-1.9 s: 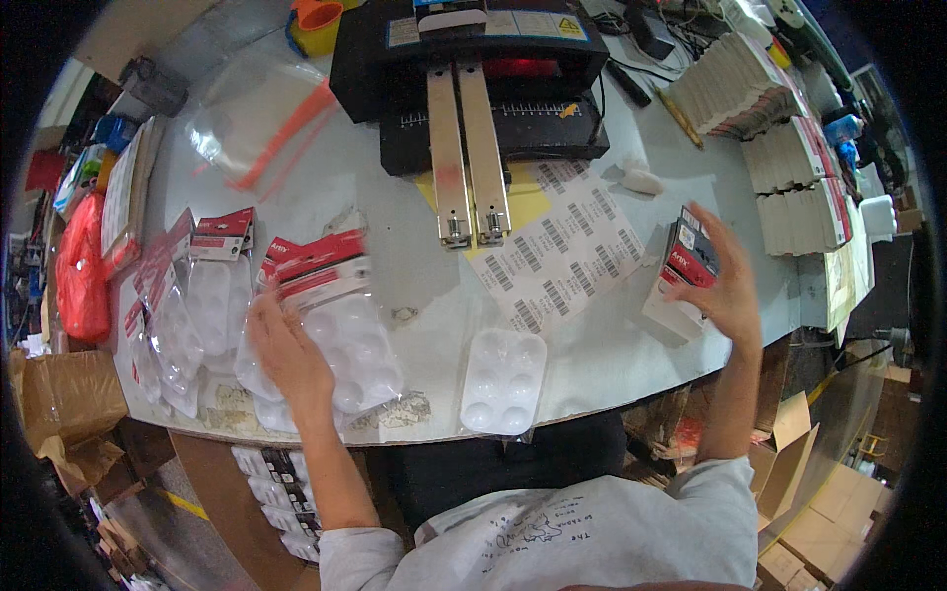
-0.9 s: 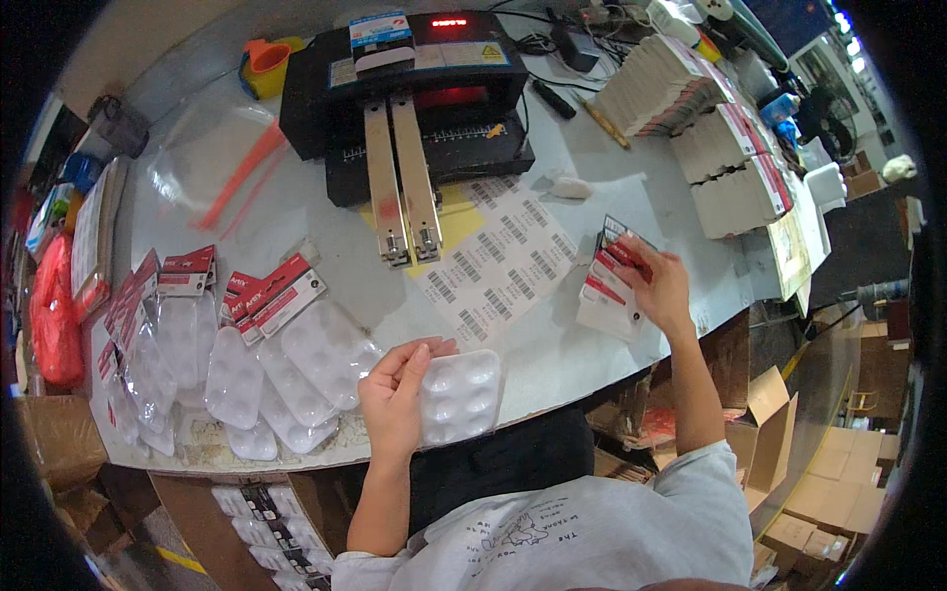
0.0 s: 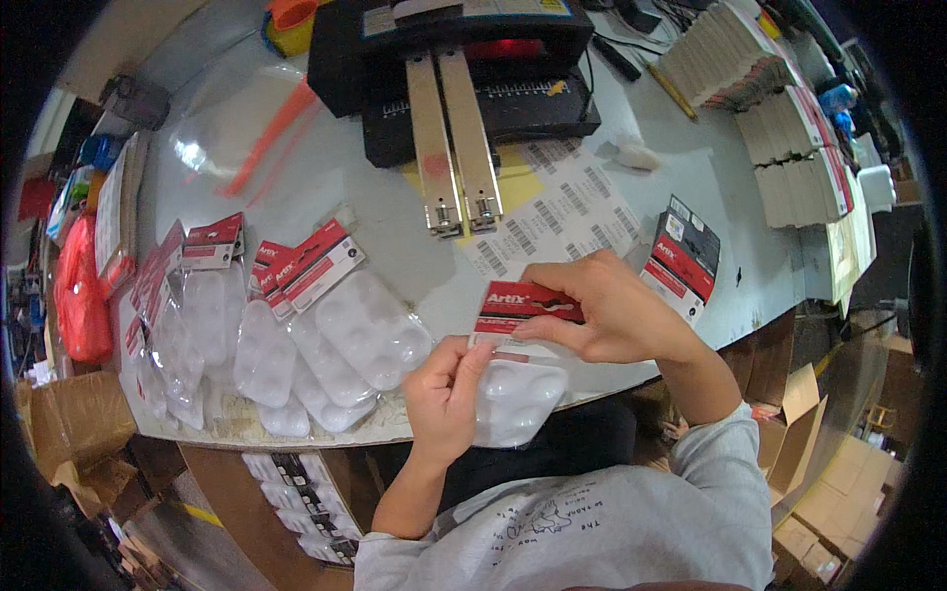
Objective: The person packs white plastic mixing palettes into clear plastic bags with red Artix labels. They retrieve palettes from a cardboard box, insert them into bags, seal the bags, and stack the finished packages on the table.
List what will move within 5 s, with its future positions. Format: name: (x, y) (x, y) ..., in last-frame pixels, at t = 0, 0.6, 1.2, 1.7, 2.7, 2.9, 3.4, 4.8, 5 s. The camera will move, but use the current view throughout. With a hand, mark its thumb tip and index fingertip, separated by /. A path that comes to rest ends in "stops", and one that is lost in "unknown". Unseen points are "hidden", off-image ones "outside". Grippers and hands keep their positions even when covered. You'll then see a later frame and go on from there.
white palette in clear bag: (513, 396) (481, 369) (388, 339) hidden hidden hidden hidden hidden hidden
red Artix header card: (528, 318) (470, 285) (366, 249) hidden hidden hidden hidden hidden hidden
large stack of packaged palettes: hidden hidden hidden hidden hidden hidden (312, 318) (387, 354) (406, 351)
left hand: (477, 344)/(482, 350) (414, 316)/(434, 328) (340, 281)/(336, 273) (391, 303)/(369, 269) (342, 290)/(305, 262) (354, 331)/(302, 303) (276, 317)/(232, 300) (341, 377)/(312, 360) (359, 360)/(310, 361)
right hand: (522, 333)/(531, 298) (536, 306)/(534, 317) (597, 262)/(612, 209) (640, 281)/(676, 224) (635, 432)/(642, 421) (593, 441)/(592, 429) (317, 277)/(366, 293) (417, 379)/(425, 311) (427, 383)/(433, 312)

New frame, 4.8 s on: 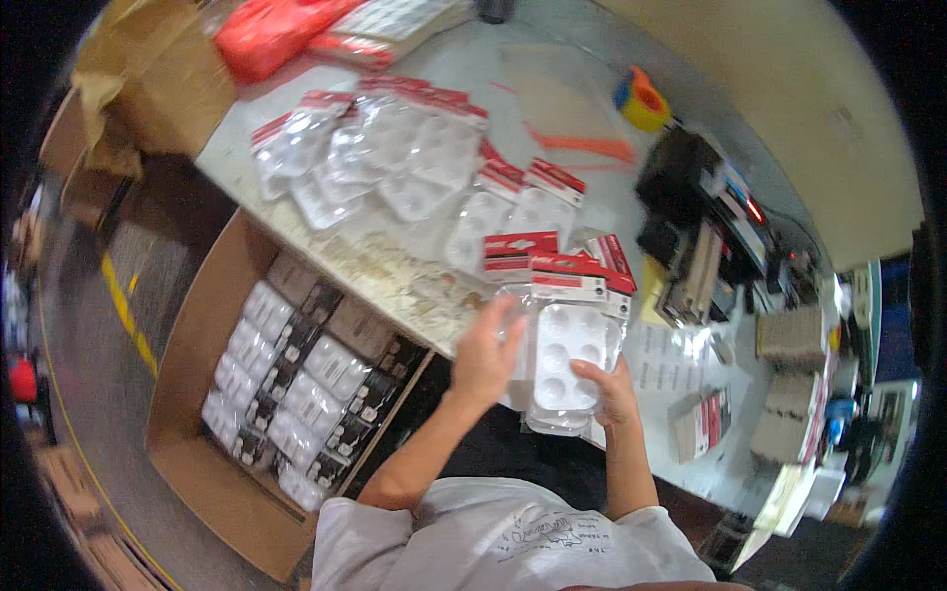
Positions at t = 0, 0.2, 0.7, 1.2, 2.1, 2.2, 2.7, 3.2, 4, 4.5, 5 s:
large stack of packaged palettes: (565, 337) (565, 345) (561, 373) (588, 406) (540, 343) (547, 327) (580, 361) (651, 424) (655, 421) stops
small stack of packaged palettes: hidden hidden hidden hidden hidden hidden hidden (609, 283) (502, 205) (456, 122) (405, 112)
left hand: (525, 322)/(507, 291) (521, 323)/(483, 289) (533, 380)/(508, 334) (491, 361)/(468, 327) (548, 376)/(532, 264) (550, 376)/(535, 268) (565, 405)/(580, 336) (613, 314)/(577, 282) (518, 237)/(458, 212) (474, 147)/(417, 116) (409, 131)/(367, 105)
right hand: (573, 366)/(586, 334) (571, 374)/(588, 338) (564, 425)/(581, 372) (591, 460)/(608, 391) (534, 384)/(576, 293) (529, 378)/(574, 291) (543, 409)/(579, 356) (632, 455)/(647, 425) unknown

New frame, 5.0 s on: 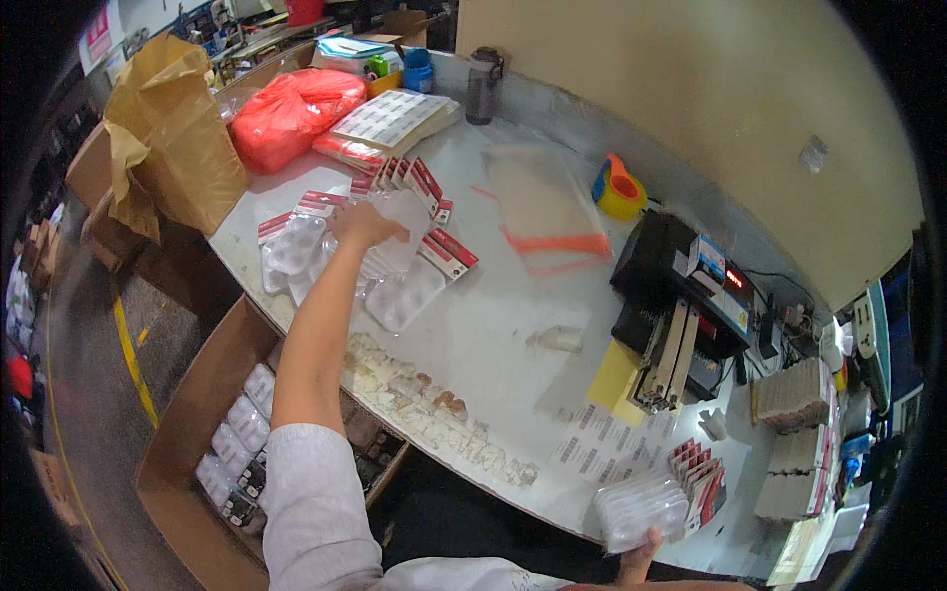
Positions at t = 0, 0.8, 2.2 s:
large stack of packaged palettes: (654, 502) (558, 454) (472, 394)
small stack of packaged palettes: (394, 219) (484, 342) (487, 308)
left hand: (397, 237)/(360, 211) (471, 376)/(440, 320) (461, 453)/(485, 415)
right hand: (652, 528)/(654, 497) (549, 507)/(570, 454) (482, 472)/(516, 371)

